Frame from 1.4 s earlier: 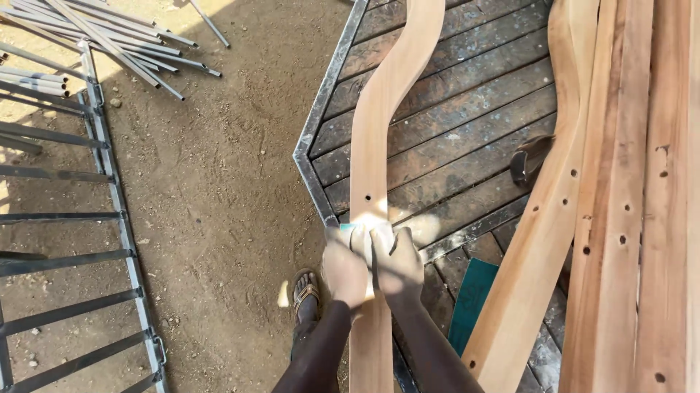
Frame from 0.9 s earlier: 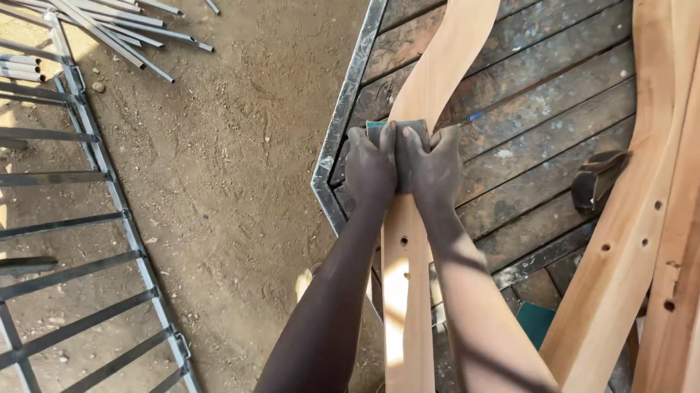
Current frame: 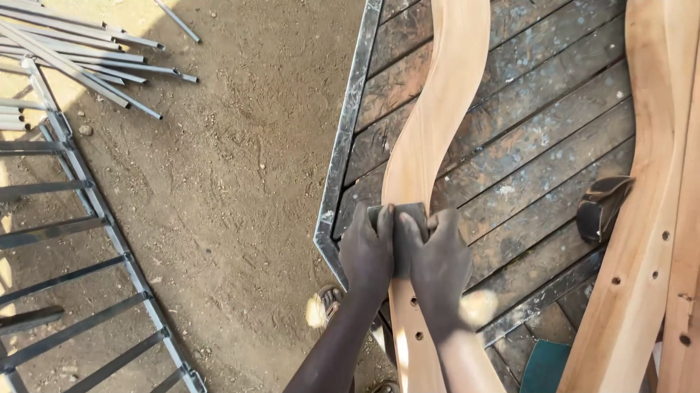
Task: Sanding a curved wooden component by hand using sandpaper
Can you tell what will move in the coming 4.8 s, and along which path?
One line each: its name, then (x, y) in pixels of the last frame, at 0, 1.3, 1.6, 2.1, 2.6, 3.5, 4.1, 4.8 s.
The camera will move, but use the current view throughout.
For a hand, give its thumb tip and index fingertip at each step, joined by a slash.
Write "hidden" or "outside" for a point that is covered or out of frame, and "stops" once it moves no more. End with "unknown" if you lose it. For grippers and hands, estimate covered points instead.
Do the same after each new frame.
dark sandpaper piece with teal edge: (398, 239) (394, 237) (394, 250) (400, 201) (403, 166) (408, 247) (408, 293) (404, 281)
left hand: (389, 199)/(377, 218) (391, 205)/(374, 223) (389, 218)/(372, 235) (395, 171)/(376, 185) (397, 134)/(376, 148) (405, 217)/(380, 226) (402, 264)/(375, 270) (404, 252)/(380, 261)
right hand: (404, 206)/(430, 219) (402, 214)/(428, 224) (402, 226)/(427, 236) (407, 182)/(435, 189) (409, 145)/(438, 147) (417, 226)/(440, 235) (419, 282)/(439, 286) (415, 264)/(435, 263)

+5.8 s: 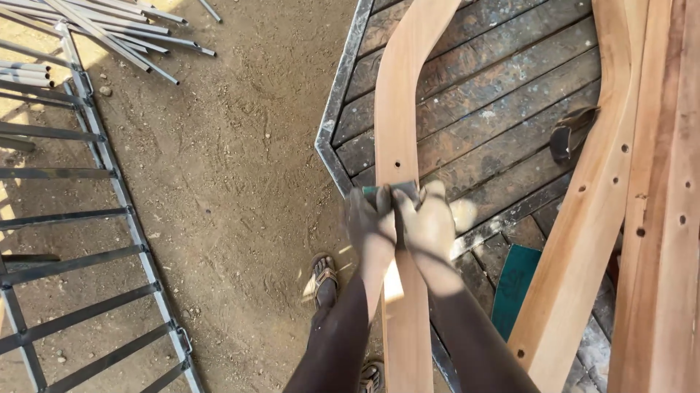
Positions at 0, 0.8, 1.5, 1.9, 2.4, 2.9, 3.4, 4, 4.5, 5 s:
dark sandpaper piece with teal edge: (394, 215) (403, 343) (406, 302) (418, 364) (421, 335) (422, 290) (423, 296) (411, 235) (420, 298) (419, 384)
left hand: (382, 193)/(372, 201) (396, 304)/(376, 308) (397, 282)/(383, 286) (418, 333)/(388, 331) (422, 312)/(385, 300) (419, 279)/(395, 276) (418, 262)/(381, 253) (393, 224)/(367, 213) (411, 268)/(376, 251) (410, 353)/(385, 347)
right hand: (400, 193)/(420, 204) (406, 321)/(430, 327) (408, 295)/(436, 286) (425, 350)/(443, 344) (429, 322)/(435, 325) (428, 276)/(437, 284) (427, 274)/(432, 283) (413, 222)/(420, 228) (425, 274)/(436, 288) (432, 367)/(434, 372)

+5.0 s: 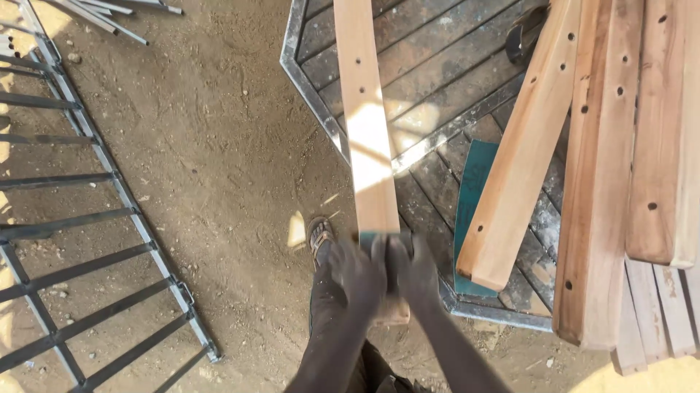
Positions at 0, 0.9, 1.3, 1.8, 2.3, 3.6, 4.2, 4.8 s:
dark sandpaper piece with teal edge: (388, 262) (396, 312) (395, 293) (399, 294) (397, 327) (391, 323) (395, 344) (397, 339)
left hand: (379, 236)/(359, 240) (392, 284)/(356, 277) (391, 267)/(361, 257) (391, 272)/(363, 269) (387, 293)/(367, 296) (389, 303)/(363, 282) (406, 332)/(378, 336) (406, 324)/(383, 337)
right hand: (396, 239)/(401, 250) (400, 299)/(408, 304) (399, 283)/(411, 284) (402, 279)/(414, 282) (412, 302)/(414, 308) (407, 308)/(420, 326) (413, 321)/(419, 337) (410, 309)/(420, 331)

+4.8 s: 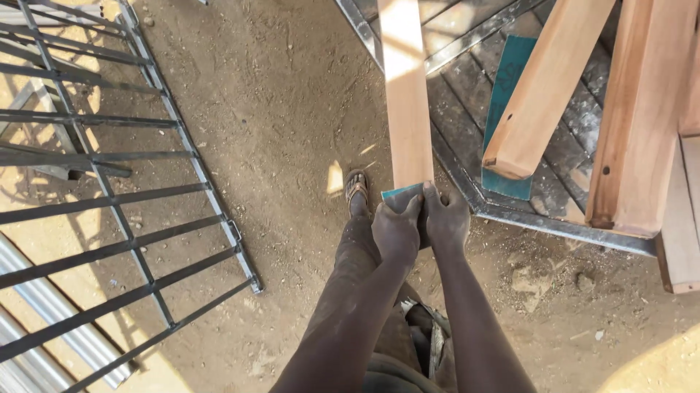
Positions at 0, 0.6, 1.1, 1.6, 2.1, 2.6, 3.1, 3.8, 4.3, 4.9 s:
dark sandpaper piece with teal edge: (415, 213) (417, 200) (412, 214) (419, 188) (415, 208) (413, 201) (414, 196) (403, 202) (397, 185) (400, 188)
left hand: (423, 193)/(401, 211) (431, 187)/(408, 201) (431, 193)/(390, 205) (428, 188)/(389, 198) (431, 190)/(386, 200) (422, 186)/(389, 190) (437, 178)/(397, 181) (412, 181)/(388, 197) (403, 157)/(384, 173) (407, 162)/(384, 176)
right hand: (429, 186)/(438, 208) (432, 175)/(437, 197) (432, 179)/(437, 201) (437, 166)/(443, 186) (429, 182)/(450, 190) (426, 177)/(451, 187) (428, 173)/(457, 180) (419, 199)/(415, 178) (411, 179)/(406, 163) (416, 184)/(412, 164)

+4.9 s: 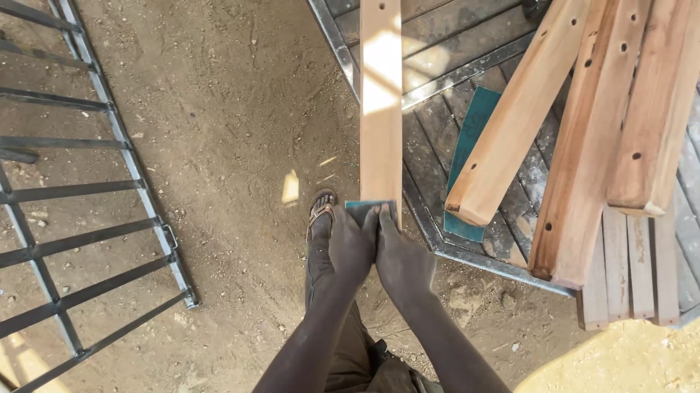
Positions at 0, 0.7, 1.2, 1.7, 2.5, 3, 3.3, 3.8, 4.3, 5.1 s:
dark sandpaper piece with teal edge: (372, 230) (367, 210) (366, 224) (368, 227) (370, 231) (375, 241) (367, 203) (368, 125) (368, 109) (369, 15)
left hand: (380, 204)/(355, 214) (371, 188)/(354, 199) (367, 195)/(346, 203) (372, 198)/(351, 208) (370, 206)/(349, 215) (373, 212)/(359, 224) (367, 184)/(354, 190) (371, 89)/(354, 102) (368, 57)/(354, 75) outside/(358, 7)
right hand: (389, 230)/(386, 207) (385, 213)/(377, 188) (380, 219)/(373, 194) (390, 228)/(377, 201) (387, 242)/(380, 210) (388, 246)/(383, 217) (385, 215)/(379, 186) (393, 137)/(389, 126) (389, 123)/(385, 118) (385, 0)/outside

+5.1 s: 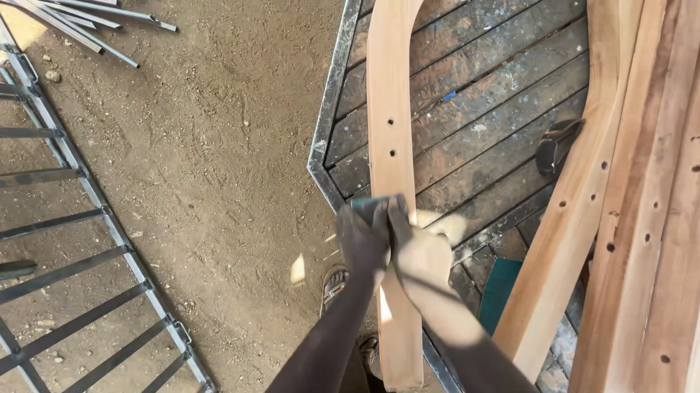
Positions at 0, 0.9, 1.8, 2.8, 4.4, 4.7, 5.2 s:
dark sandpaper piece with teal edge: (382, 227) (396, 150) (396, 300) (407, 375) (409, 329) (414, 337) (413, 348)
left hand: (385, 199)/(368, 211) (404, 137)/(362, 137) (402, 273)/(361, 255) (403, 342)/(369, 326) (406, 297)/(374, 283) (407, 309)/(372, 290) (410, 326)/(375, 310)
right hand: (397, 211)/(404, 202) (408, 150)/(407, 145) (409, 303)/(403, 287) outside/(421, 366) (425, 348)/(421, 330) (428, 356)/(417, 330) (427, 357)/(417, 331)

